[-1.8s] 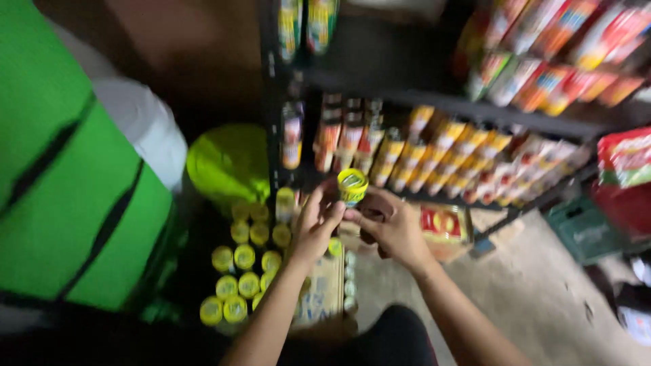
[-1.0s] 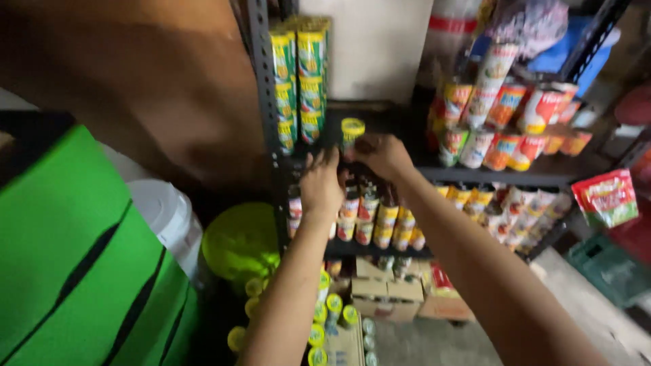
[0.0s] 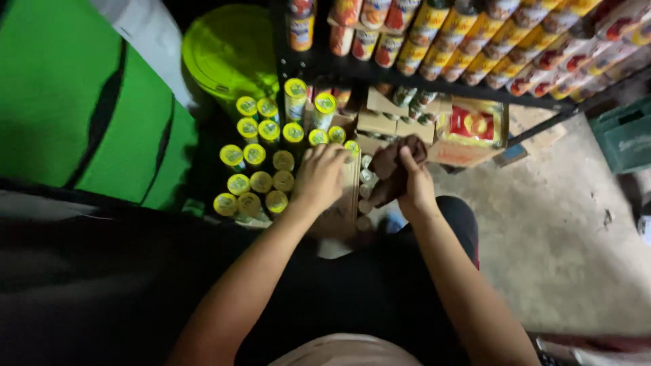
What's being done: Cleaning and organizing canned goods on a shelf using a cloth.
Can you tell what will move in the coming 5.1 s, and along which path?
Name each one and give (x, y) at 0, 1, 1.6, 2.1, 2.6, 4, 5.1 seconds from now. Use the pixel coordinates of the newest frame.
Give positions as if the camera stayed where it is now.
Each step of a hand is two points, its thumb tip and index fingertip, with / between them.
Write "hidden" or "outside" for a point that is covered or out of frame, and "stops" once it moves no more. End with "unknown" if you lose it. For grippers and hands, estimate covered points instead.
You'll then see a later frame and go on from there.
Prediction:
green Mega sardines can with yellow lid: hidden (372, 141) (366, 186) (361, 199) (365, 201) hidden hidden
brown cloth: (393, 169) (394, 157) (391, 184) (389, 184) (391, 183) (329, 181) (312, 181)
left hand: (338, 167)/(349, 152) (365, 149)/(372, 131) (381, 179)/(367, 178) (358, 184)/(353, 185) (357, 184)/(360, 184) (318, 168)/(317, 157) (298, 160)/(300, 150)
right hand: (404, 148)/(405, 146) (404, 134)/(392, 139) (397, 154)/(395, 151) (401, 160)/(395, 159) (402, 160)/(397, 157) (323, 193)/(332, 163) (315, 192)/(310, 154)

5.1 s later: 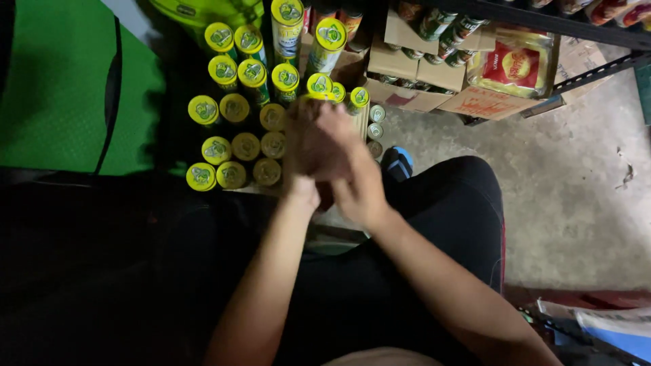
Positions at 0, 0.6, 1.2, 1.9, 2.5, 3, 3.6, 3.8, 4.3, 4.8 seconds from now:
green Mega sardines can with yellow lid: hidden (310, 101) (305, 106) (324, 111) (331, 126) (336, 138) (350, 128) (354, 125) (355, 115) (352, 119)
brown cloth: (325, 150) (370, 124) (334, 149) (372, 139) (353, 140) (364, 139) (370, 143) (385, 145) (409, 173) (386, 181)
left hand: (304, 116)/(306, 101) (299, 105)/(308, 91) (303, 114)/(304, 110) (346, 121)/(322, 81) (349, 126)/(349, 88) (346, 138)/(364, 100) (368, 136)/(364, 100) (365, 134)/(367, 99) (375, 131)/(342, 75) (340, 120)/(343, 104)
right hand: (328, 162)/(324, 116) (364, 137)/(377, 100) (335, 143)/(329, 125) (362, 146)/(363, 128) (363, 144)/(368, 141) (364, 161)/(377, 137) (356, 165)/(371, 152) (378, 162)/(388, 155) (418, 144)/(417, 121) (386, 145)/(380, 135)

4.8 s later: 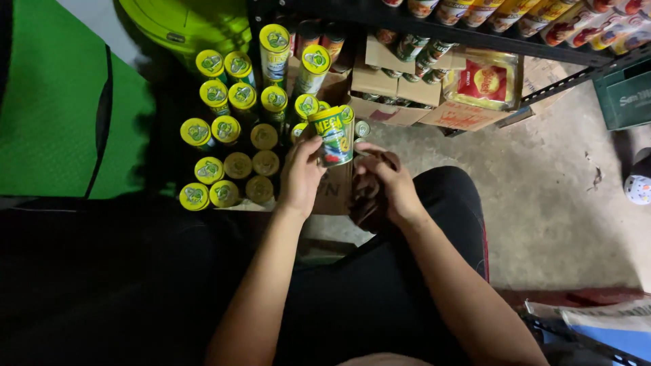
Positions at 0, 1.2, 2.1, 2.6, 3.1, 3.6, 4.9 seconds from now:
green Mega sardines can with yellow lid: (333, 136) (368, 156) (354, 182) (398, 139) outside outside hidden
brown cloth: (370, 193) (386, 200) (389, 213) (397, 189) (518, 54) outside (370, 162)
left hand: (320, 138)/(323, 122) (360, 143)/(358, 125) (338, 151)/(366, 168) (388, 160)/(378, 140) outside outside (352, 151)/(369, 147)
right hand: (366, 159)/(361, 149) (383, 161)/(377, 151) (368, 195)/(364, 178) (392, 163)/(396, 153) outside outside (352, 121)/(359, 97)

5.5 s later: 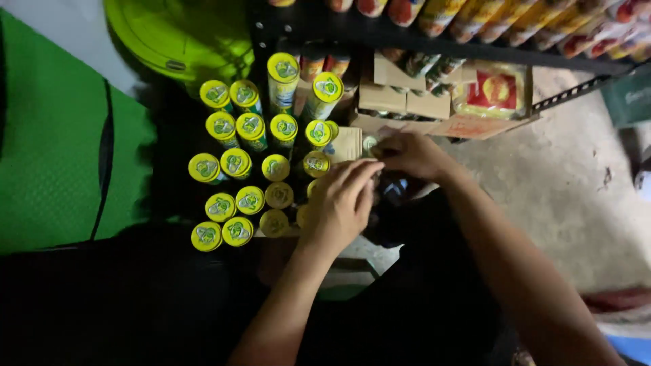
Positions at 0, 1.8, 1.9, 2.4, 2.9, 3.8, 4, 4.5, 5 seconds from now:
green Mega sardines can with yellow lid: hidden (335, 156) (336, 160) (337, 182) (342, 195) (331, 159) (329, 164) (326, 162) (322, 159)
brown cloth: (392, 198) (344, 227) (361, 197) (369, 183) (361, 192) (358, 226) (359, 240) (367, 204) (356, 209)
left hand: (373, 181)/(385, 162) (343, 171)/(324, 163) (338, 171)/(339, 169) (319, 174)/(332, 169) (329, 172)/(342, 175) (316, 171)/(333, 169) (318, 167)/(327, 161) (318, 172)/(329, 171) (317, 167)/(325, 170)
right hand: (374, 168)/(380, 151) (348, 234)/(331, 196) (363, 199)/(354, 159) (364, 193)/(359, 157) (364, 202)/(354, 166) (353, 222)/(351, 198) (355, 229)/(351, 215) (374, 207)/(356, 178) (358, 214)/(351, 188)

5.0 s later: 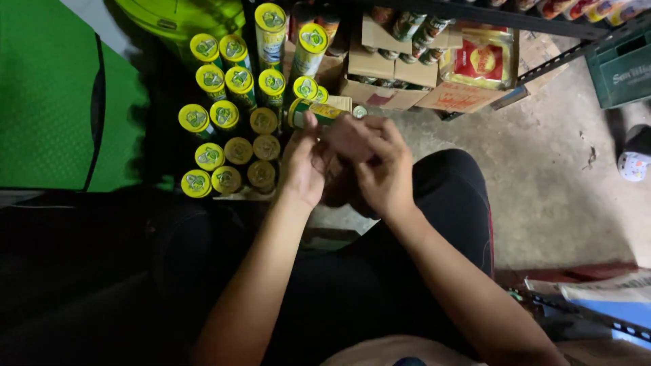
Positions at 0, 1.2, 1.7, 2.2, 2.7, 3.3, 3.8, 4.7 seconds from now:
green Mega sardines can with yellow lid: (315, 115) (329, 121) (329, 124) (336, 115) (334, 119) (332, 134) outside hidden
brown cloth: (347, 150) (362, 143) (365, 161) (385, 149) (374, 175) (365, 174) (461, 13) hidden
left hand: (310, 113)/(319, 119) (338, 136)/(339, 96) (332, 132)/(336, 97) (357, 133)/(331, 88) (313, 113)/(329, 107) (316, 119)/(304, 128) outside unknown
right hand: (348, 157)/(343, 129) (371, 149)/(355, 116) (370, 160)/(348, 125) (401, 129)/(398, 120) (364, 129)/(363, 133) (323, 157)/(336, 132) outside unknown

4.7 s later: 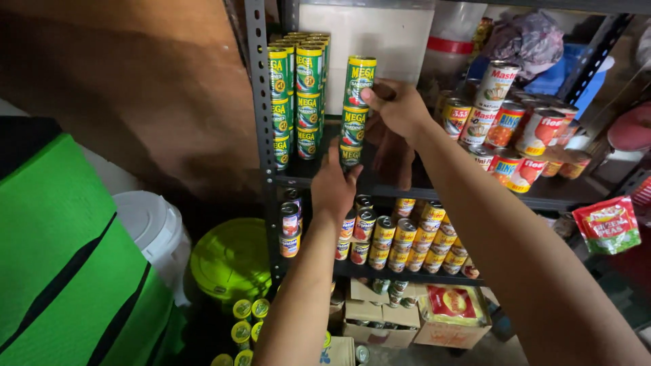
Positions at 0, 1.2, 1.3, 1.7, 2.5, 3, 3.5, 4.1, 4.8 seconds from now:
green Mega sardines can with yellow lid: (350, 156) (316, 155) (313, 156) (312, 154) hidden hidden hidden hidden hidden
green Mega sardines can with yellow lid: (353, 126) (319, 119) (315, 120) (313, 119) hidden hidden hidden hidden hidden
green Mega sardines can with yellow lid: (359, 82) (320, 73) (317, 74) (316, 73) hidden hidden hidden hidden hidden
brown cloth: (392, 150) (358, 198) (355, 199) (355, 199) (386, 288) outside (350, 364) outside outside
left hand: (360, 167)/(338, 139) (302, 169)/(282, 164) (299, 170)/(280, 164) (298, 171)/(279, 163) (312, 255)/(302, 229) outside/(341, 364) (336, 365)/outside (354, 360)/(331, 338) (307, 345)/(304, 331)
right hand: (353, 93)/(360, 88) (310, 166)/(323, 151) (308, 167)/(321, 155) (308, 166)/(321, 165) (399, 237)/(399, 241) (384, 356)/(380, 361) (364, 356)/(356, 353) (371, 342)/(361, 342) outside

